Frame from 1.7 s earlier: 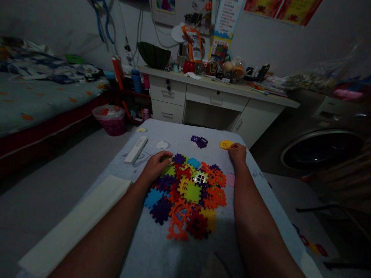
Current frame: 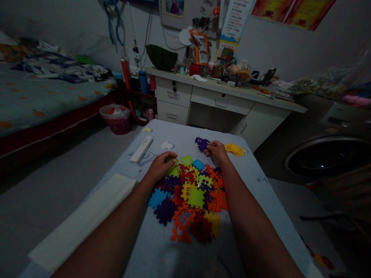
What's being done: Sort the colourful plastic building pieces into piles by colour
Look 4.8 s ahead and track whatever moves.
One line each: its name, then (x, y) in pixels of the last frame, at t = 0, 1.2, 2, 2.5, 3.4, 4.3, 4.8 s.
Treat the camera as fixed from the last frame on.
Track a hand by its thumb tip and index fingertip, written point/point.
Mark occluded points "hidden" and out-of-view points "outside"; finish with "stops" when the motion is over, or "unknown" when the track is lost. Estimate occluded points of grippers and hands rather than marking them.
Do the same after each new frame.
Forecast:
orange plastic building piece: hidden hidden hidden (210, 170) (211, 170) (238, 165) (238, 166)
right hand: (205, 146)/(210, 145) (202, 154)/(199, 152) (201, 171)/(195, 162) (204, 159)/(201, 161) (218, 170)/(216, 169) (241, 163)/(243, 163) (240, 166)/(243, 162)

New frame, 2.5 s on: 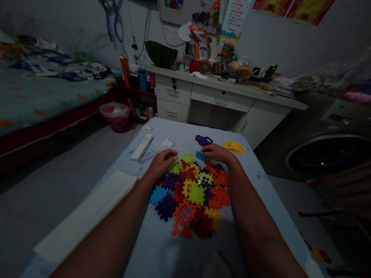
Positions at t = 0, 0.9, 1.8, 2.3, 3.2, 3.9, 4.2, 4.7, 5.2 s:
orange plastic building piece: (210, 168) (211, 167) (238, 162) (238, 163) (239, 164) stops
purple lattice building piece: hidden (219, 170) (219, 170) (219, 170) (219, 170) (221, 168) (221, 166) (213, 153) (202, 143)
right hand: (205, 157)/(201, 158) (219, 168)/(216, 166) (241, 160)/(243, 160) (240, 163)/(243, 159) (238, 166)/(239, 157) (221, 171)/(217, 164) (226, 165)/(224, 160) (219, 154)/(220, 151) (203, 145)/(205, 142)

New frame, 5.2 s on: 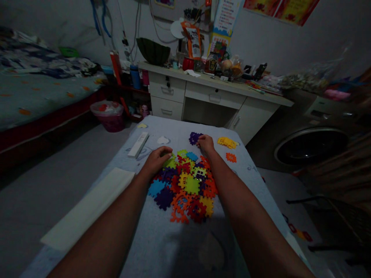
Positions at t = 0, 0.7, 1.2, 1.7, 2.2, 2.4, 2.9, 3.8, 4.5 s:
orange plastic building piece: (205, 161) (207, 161) (231, 149) (234, 156) (232, 157) stops
right hand: (197, 141)/(199, 139) (213, 164)/(209, 161) (236, 155)/(232, 153) (241, 158)/(238, 156) (228, 159)/(233, 151) (229, 160)/(230, 154) (228, 149)/(227, 151) (231, 162)/(231, 153) (211, 175)/(208, 169)

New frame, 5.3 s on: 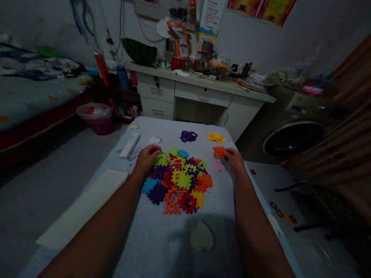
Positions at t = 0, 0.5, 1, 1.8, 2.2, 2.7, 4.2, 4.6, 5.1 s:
orange plastic building piece: (196, 161) (196, 161) (196, 161) (200, 157) (216, 152) (219, 152) stops
lime green square frame piece: (202, 165) (202, 165) (202, 165) (202, 165) (202, 165) (202, 165) (227, 167) stops
left hand: (161, 152)/(160, 150) (161, 152)/(161, 150) (161, 152)/(161, 150) (162, 166)/(160, 158) (163, 170)/(162, 161) stops
right hand: (222, 152)/(224, 152) (229, 154)/(232, 152) (222, 153)/(220, 151) (206, 159)/(204, 159) (222, 154)/(219, 157) (224, 154)/(223, 155) (235, 168)/(231, 166) (226, 174)/(225, 165) (224, 169)/(225, 164)

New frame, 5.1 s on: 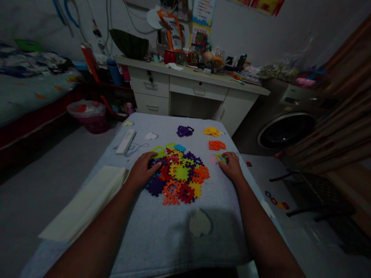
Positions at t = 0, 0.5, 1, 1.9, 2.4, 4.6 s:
orange plastic building piece: (202, 172) (202, 171) (208, 168) (224, 146) hidden (219, 145)
purple plastic building piece: (190, 156) (190, 156) (190, 156) (190, 156) (190, 156) (186, 132)
right hand: (220, 162)/(221, 156) (202, 178)/(200, 166) (209, 166)/(209, 164) (227, 147)/(228, 145) unknown

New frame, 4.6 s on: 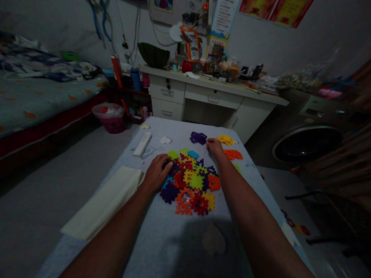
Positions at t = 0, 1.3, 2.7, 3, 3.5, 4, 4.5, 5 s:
light blue plastic building piece: (193, 154) (202, 152) (242, 178) (241, 186) (241, 182) (245, 184) (245, 184) hidden
orange plastic building piece: (214, 182) (214, 182) (214, 182) (214, 182) (214, 182) (214, 182) (216, 183) (226, 170)
left hand: (172, 163)/(172, 159) (171, 163)/(171, 159) (169, 161)/(168, 157) (169, 163)/(169, 157) (164, 155)/(162, 149) (151, 148)/(141, 141) (153, 149)/(143, 145) (150, 146)/(142, 143)
right hand: (206, 144)/(206, 140) (206, 153)/(203, 153) (244, 175)/(243, 173) (246, 184)/(243, 182) (237, 186)/(239, 180) (215, 189)/(214, 177) (215, 191)/(214, 177) (226, 176)/(226, 165)

